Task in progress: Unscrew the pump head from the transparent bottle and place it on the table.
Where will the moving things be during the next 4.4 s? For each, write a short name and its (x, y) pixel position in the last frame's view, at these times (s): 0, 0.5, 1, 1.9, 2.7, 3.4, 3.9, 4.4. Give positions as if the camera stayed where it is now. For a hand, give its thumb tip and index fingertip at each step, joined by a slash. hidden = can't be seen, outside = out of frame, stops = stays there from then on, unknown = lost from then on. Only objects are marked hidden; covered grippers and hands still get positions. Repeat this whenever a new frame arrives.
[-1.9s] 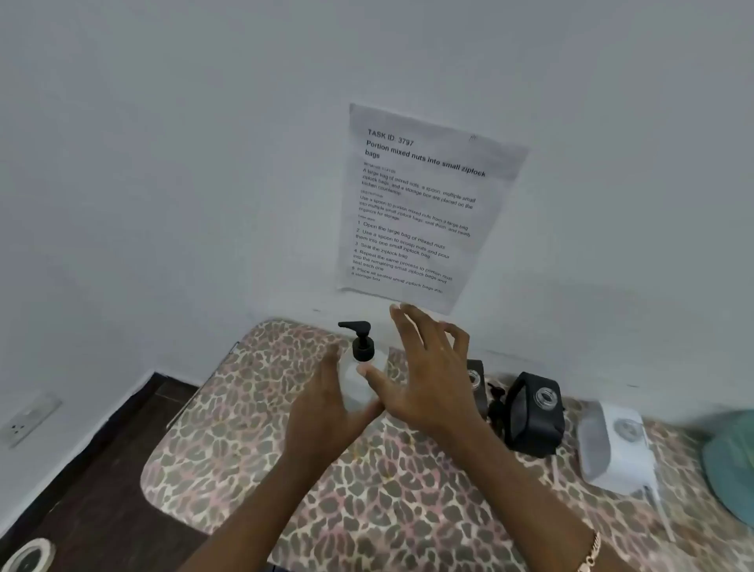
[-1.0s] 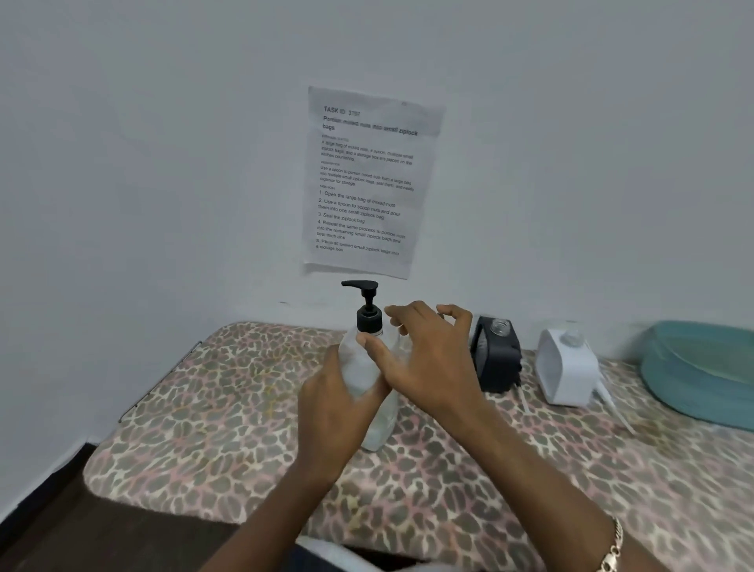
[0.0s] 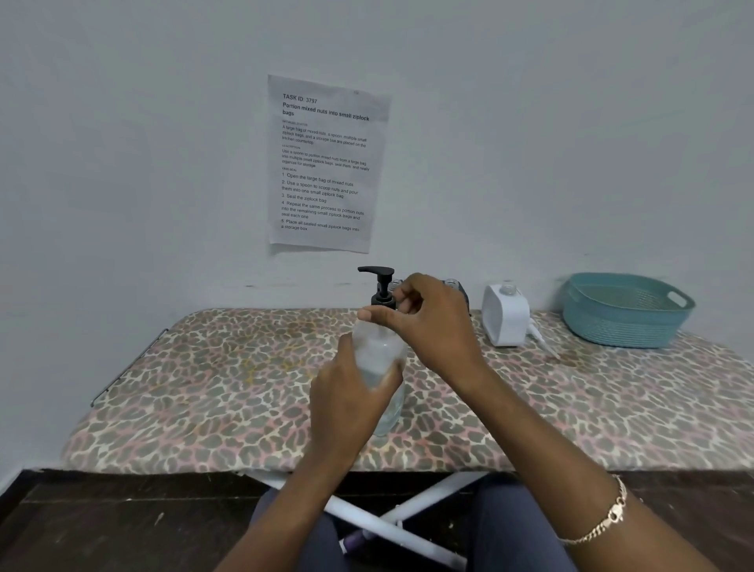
black pump head with tube: (383, 292) (380, 297) (383, 296) (379, 293) (380, 293) (383, 287) (396, 248) (401, 161)
left hand: (399, 356)/(355, 335) (396, 369)/(361, 341) (396, 376)/(362, 350) (396, 376)/(364, 351) (396, 375)/(364, 350) (395, 370)/(363, 342) (400, 366)/(364, 334) (397, 331)/(355, 295)
right hand: (360, 310)/(397, 307) (379, 304)/(370, 296) (393, 311)/(385, 282) (382, 302)/(378, 283) (360, 308)/(386, 283) (380, 303)/(380, 277) (398, 264)/(390, 236) (401, 163)/(397, 128)

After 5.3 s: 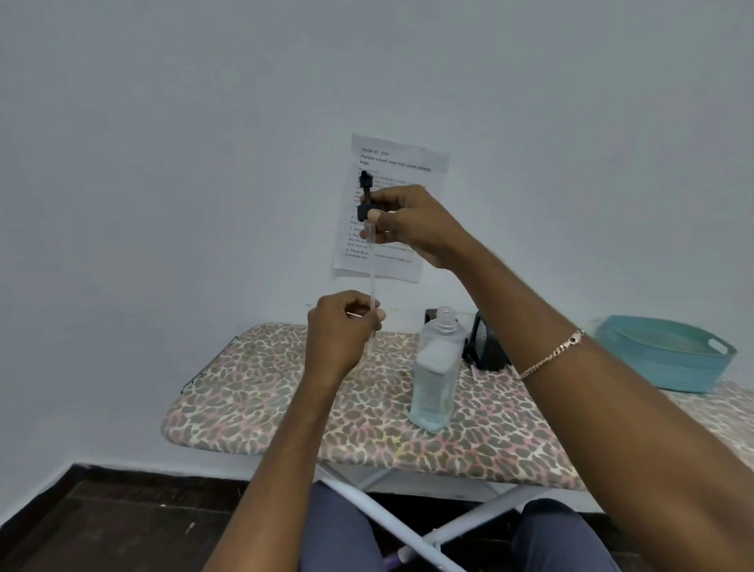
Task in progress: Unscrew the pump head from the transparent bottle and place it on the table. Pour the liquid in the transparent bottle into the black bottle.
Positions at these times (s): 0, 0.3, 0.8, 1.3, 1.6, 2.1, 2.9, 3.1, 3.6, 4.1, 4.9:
transparent plastic bottle: (437, 373) (437, 373) (437, 373) (437, 373) (437, 373) (437, 373) (447, 359) (440, 354) (417, 341) (416, 345) (446, 356)
black pump head with tube: (368, 222) (332, 282) (324, 349) (321, 358) (324, 359) (329, 359) (336, 359) stops
black square bottle: (430, 317) (430, 317) (430, 317) (430, 317) (430, 317) (430, 317) (430, 317) (430, 317) (439, 334) (456, 346) (495, 384)
left hand: (378, 313)/(378, 310) (349, 352)/(339, 357) (331, 395)/(319, 399) (331, 401)/(317, 402) (332, 394)/(311, 399) (381, 347)/(358, 342) (451, 362)/(420, 340) (444, 357)/(413, 337) (422, 348)/(392, 330) (423, 354)/(389, 331) (443, 375)/(422, 338)
right hand: (375, 221)/(365, 218) (324, 275)/(331, 278) (323, 343)/(329, 340) (322, 354)/(327, 353) (325, 350)/(331, 349) (345, 284)/(371, 292) (465, 313)/(476, 314) (447, 323)/(467, 316) (431, 329)/(450, 333) (454, 346)/(468, 352) (488, 395)/(506, 374)

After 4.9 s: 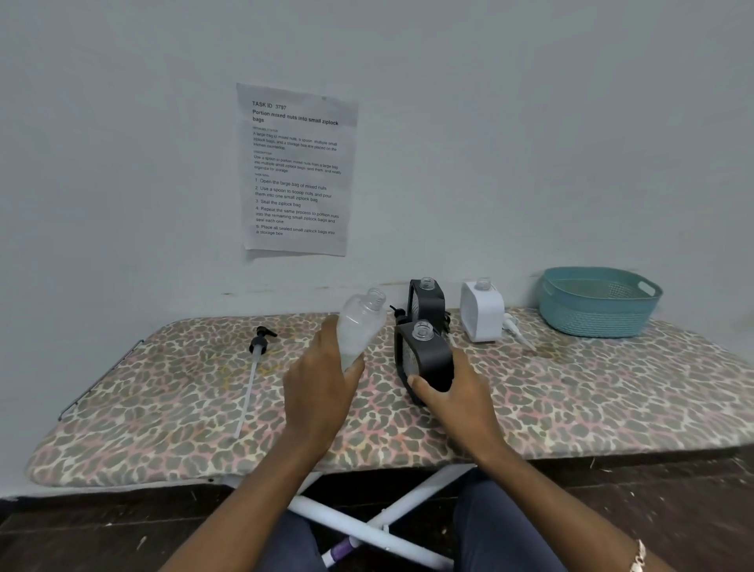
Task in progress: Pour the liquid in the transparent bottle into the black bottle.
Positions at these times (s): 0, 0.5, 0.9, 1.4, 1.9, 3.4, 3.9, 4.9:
transparent plastic bottle: (351, 342) (354, 345) (352, 343) (347, 337) (344, 336) (343, 328) stops
left hand: (362, 360)/(334, 321) (356, 383)/(345, 332) (356, 377)/(351, 325) (341, 370)/(348, 320) (336, 370)/(348, 319) (327, 365)/(348, 315) (326, 361)/(350, 314) (326, 354)/(350, 312)

